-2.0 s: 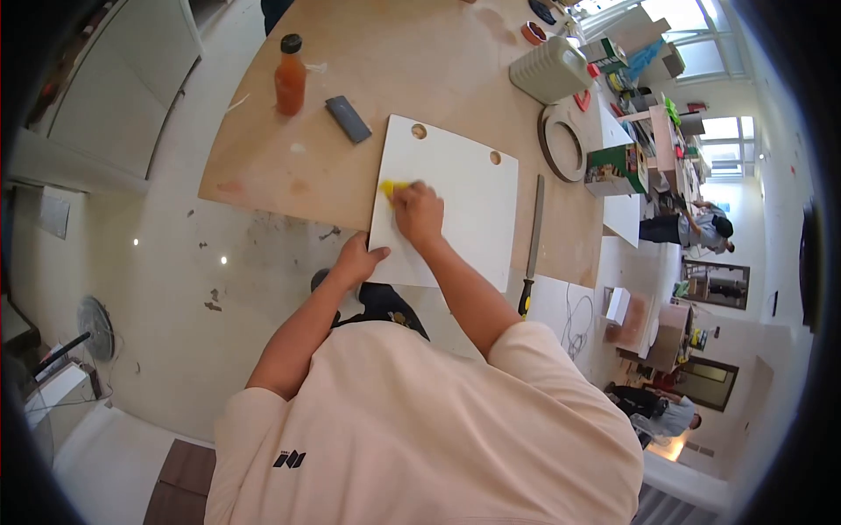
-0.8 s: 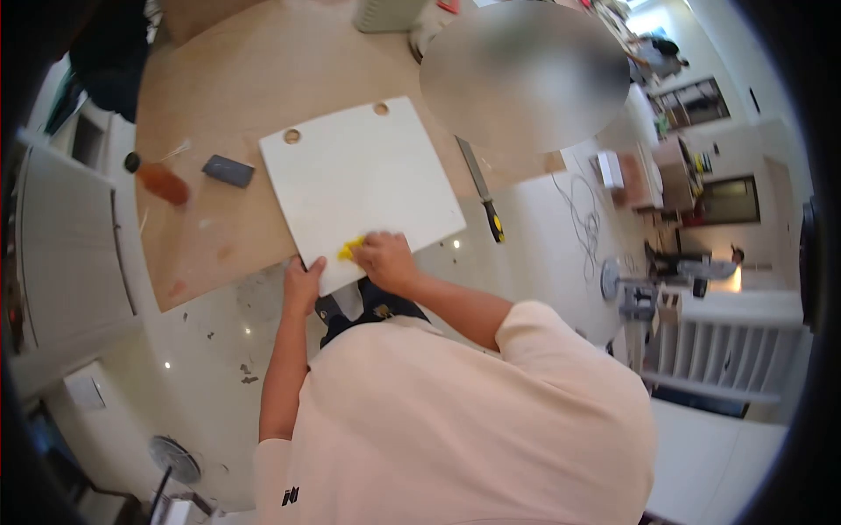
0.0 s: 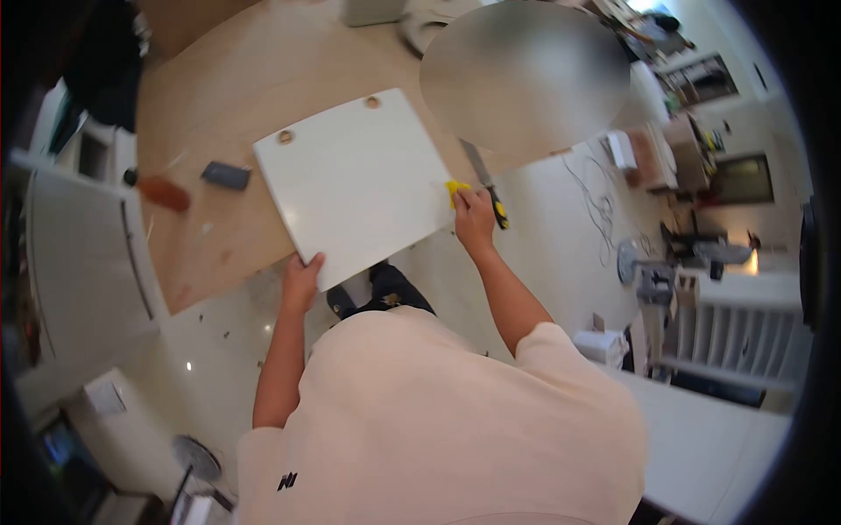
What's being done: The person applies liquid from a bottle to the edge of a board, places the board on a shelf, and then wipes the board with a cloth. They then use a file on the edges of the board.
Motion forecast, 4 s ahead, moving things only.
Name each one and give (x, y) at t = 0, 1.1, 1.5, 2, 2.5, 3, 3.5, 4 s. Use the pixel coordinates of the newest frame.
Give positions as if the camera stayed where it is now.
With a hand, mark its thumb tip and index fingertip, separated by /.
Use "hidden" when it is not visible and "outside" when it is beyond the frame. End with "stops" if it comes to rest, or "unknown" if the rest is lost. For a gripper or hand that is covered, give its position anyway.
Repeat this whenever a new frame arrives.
white board with two hinge holes: (355, 184) (351, 186) (355, 186) (367, 185) (369, 171) stops
yellow cloth: (456, 192) (264, 185) (194, 222) stops
metal file with black and yellow handle: (484, 180) (484, 180) (484, 180) (484, 180) (484, 180) (475, 155) (485, 158) (494, 169)
left hand: (321, 254)/(319, 248) (283, 281)/(284, 279) (280, 290)/(284, 291) (313, 270)/(315, 271) (293, 261)/(296, 257) (291, 268)/(290, 265) (360, 257)/(360, 262) (440, 248)/(430, 266)
right hand: (456, 198)/(459, 196) (264, 191)/(265, 189) (312, 219)/(311, 190) (464, 226)/(470, 222) (453, 212)/(446, 213) (483, 202)/(487, 201) (494, 192)/(486, 200) (502, 214)/(500, 214)

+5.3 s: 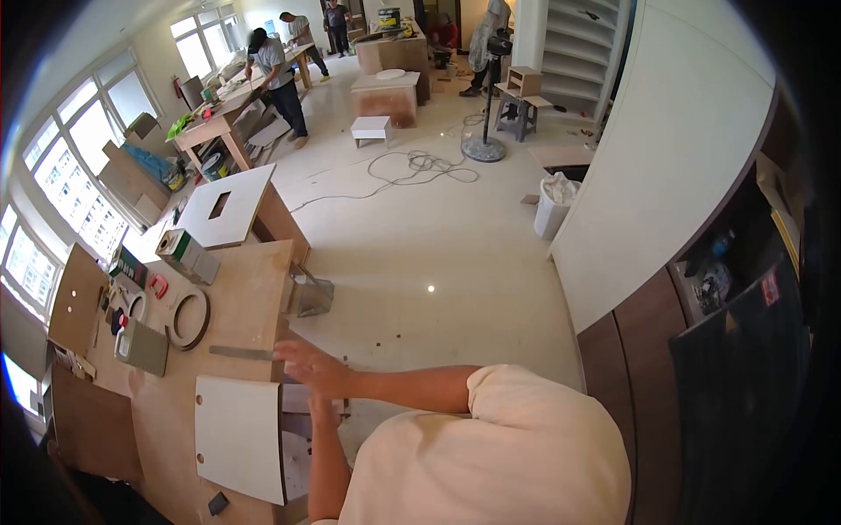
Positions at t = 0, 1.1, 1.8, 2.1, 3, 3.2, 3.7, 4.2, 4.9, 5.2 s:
left hand: (314, 373)/(324, 373) (324, 289)/(321, 278) (320, 402)/(325, 404) (324, 409)/(331, 418) (255, 328)/(260, 320) (243, 311)/(256, 291) (308, 364)/(295, 370) (267, 347)/(277, 354) (286, 347)/(291, 348) (283, 354)/(289, 347)
right hand: (290, 371)/(277, 358) (337, 285)/(335, 293) (201, 173)/(211, 174) (156, 168)/(166, 166) (208, 320)/(204, 320) (264, 322)/(246, 308) (264, 282)/(266, 289) (321, 315)/(324, 317) (391, 286)/(394, 286) (397, 284)/(400, 283)

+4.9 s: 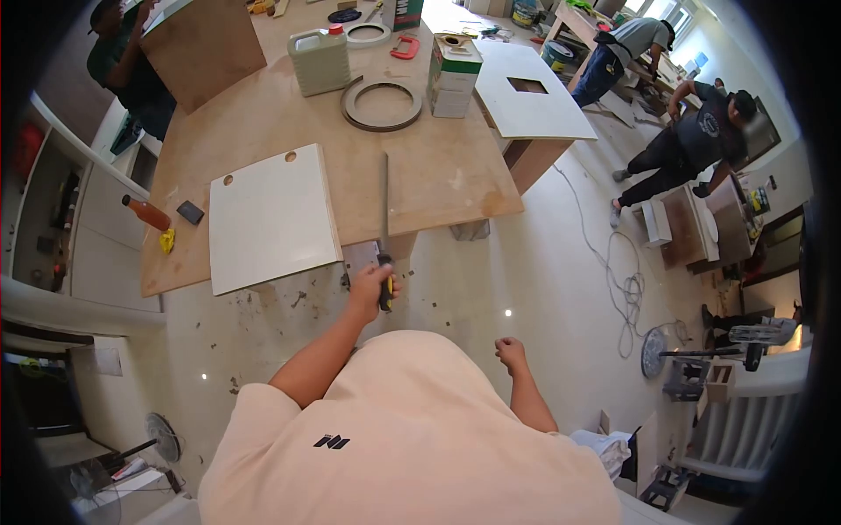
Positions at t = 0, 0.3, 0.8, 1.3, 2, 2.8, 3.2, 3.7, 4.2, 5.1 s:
white board with two hinge holes: (272, 218) (272, 218) (272, 218) (272, 218) (272, 218) (272, 218) (272, 218) (272, 218) (255, 229) (251, 240)
metal file with black and yellow handle: (384, 230) (380, 232) (372, 249) (362, 292) (331, 300) (261, 313) (227, 379) (215, 349) (229, 356) (235, 348)
left hand: (386, 267)/(388, 270) (376, 266)/(388, 269) (369, 298)/(362, 311) (319, 336)/(317, 340) (286, 340)/(289, 319) (249, 337)/(244, 329) (238, 392)/(237, 395) (210, 368)/(210, 360) (213, 373)/(217, 364) (214, 369)/(221, 359)
right hand: (495, 341)/(497, 342) (499, 343)/(502, 344) (479, 284)/(479, 286) (461, 213)/(464, 208) (378, 223)/(381, 216) (242, 234)/(243, 236) (252, 293)/(234, 287) (225, 295)/(209, 279) (211, 299)/(208, 299) (240, 297)/(217, 288)

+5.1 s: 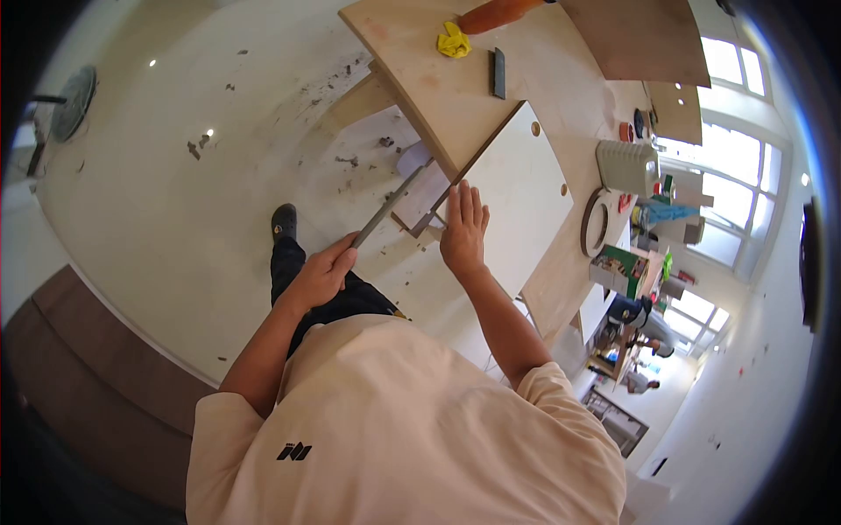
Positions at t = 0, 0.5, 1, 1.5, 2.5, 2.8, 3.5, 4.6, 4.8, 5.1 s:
metal file with black and yellow handle: (368, 230) (400, 253) (398, 233) (424, 221) (416, 226) (428, 224) (421, 223) (427, 223) (403, 219) (328, 234)
left hand: (354, 252)/(357, 236) (391, 275)/(391, 252) (391, 258)/(390, 234) (410, 248)/(411, 223) (405, 251)/(406, 225) (421, 250)/(422, 224) (414, 247)/(413, 222) (421, 247)/(420, 222) (397, 246)/(397, 220) (325, 256)/(320, 235)
right hand: (456, 226)/(454, 188) (485, 184)/(507, 167) (483, 183)/(507, 166) unknown

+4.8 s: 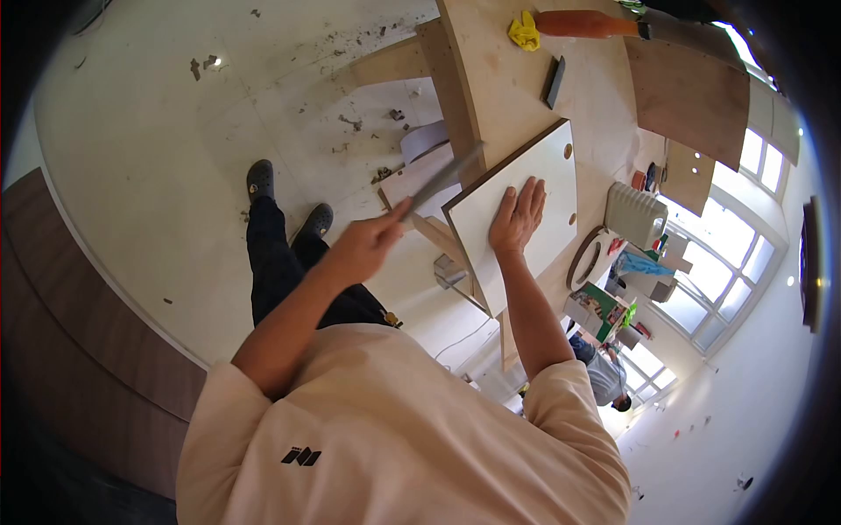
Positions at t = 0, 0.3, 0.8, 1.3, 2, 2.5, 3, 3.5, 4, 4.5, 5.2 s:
metal file with black and yellow handle: (415, 202) (321, 195) (335, 198) (365, 221) (408, 259) (438, 231) (437, 225) (426, 232) (435, 219) (444, 211) (330, 189)
left hand: (400, 230)/(407, 201) (309, 221)/(310, 194) (320, 222)/(327, 195) (350, 245)/(354, 214) (404, 285)/(401, 257) (437, 258)/(429, 229) (437, 251)/(427, 221) (422, 258)/(416, 231) (431, 250)/(423, 221) (431, 237)/(434, 207) (318, 219)/(322, 195)
right hand: (507, 191)/(529, 177) (446, 214)/(451, 200) (466, 220)/(466, 215) (455, 214)/(450, 212) (480, 182)/(483, 176) (500, 182)/(527, 159) unknown

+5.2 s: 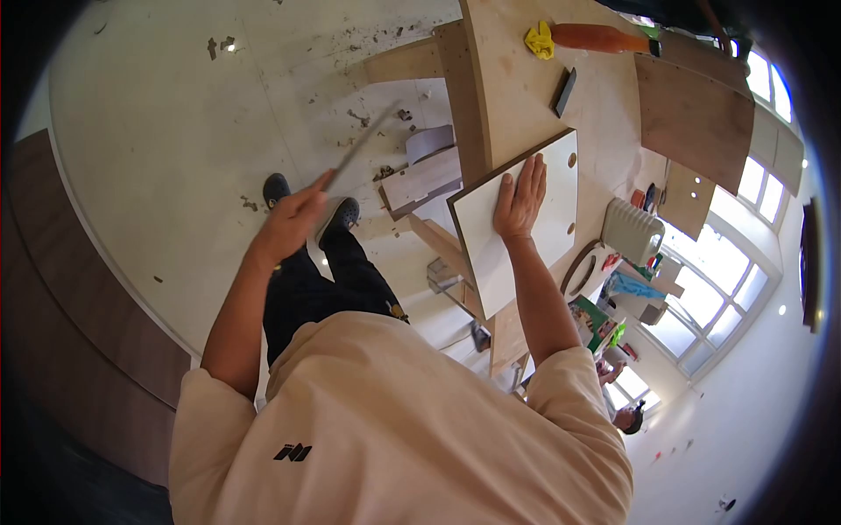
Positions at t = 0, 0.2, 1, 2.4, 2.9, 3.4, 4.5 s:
white board with two hinge holes: (518, 220) (518, 220) (535, 227) (533, 232) (533, 232) (527, 227) (533, 215)
metal file with black and yellow handle: (339, 171) (290, 190) (325, 242) (433, 230) (429, 259) (478, 253) (409, 188)
left hand: (324, 198)/(330, 176) (278, 216)/(282, 198) (315, 276)/(312, 244) (424, 254)/(419, 227) (406, 279)/(425, 257) (452, 269)/(472, 246) (396, 198)/(360, 215)
right hand: (506, 178)/(531, 157) (496, 180)/(510, 159) (453, 210)/(451, 208) (507, 235)/(527, 219) (516, 236)/(534, 221) (525, 237)/(547, 232) (540, 234)/(554, 240)

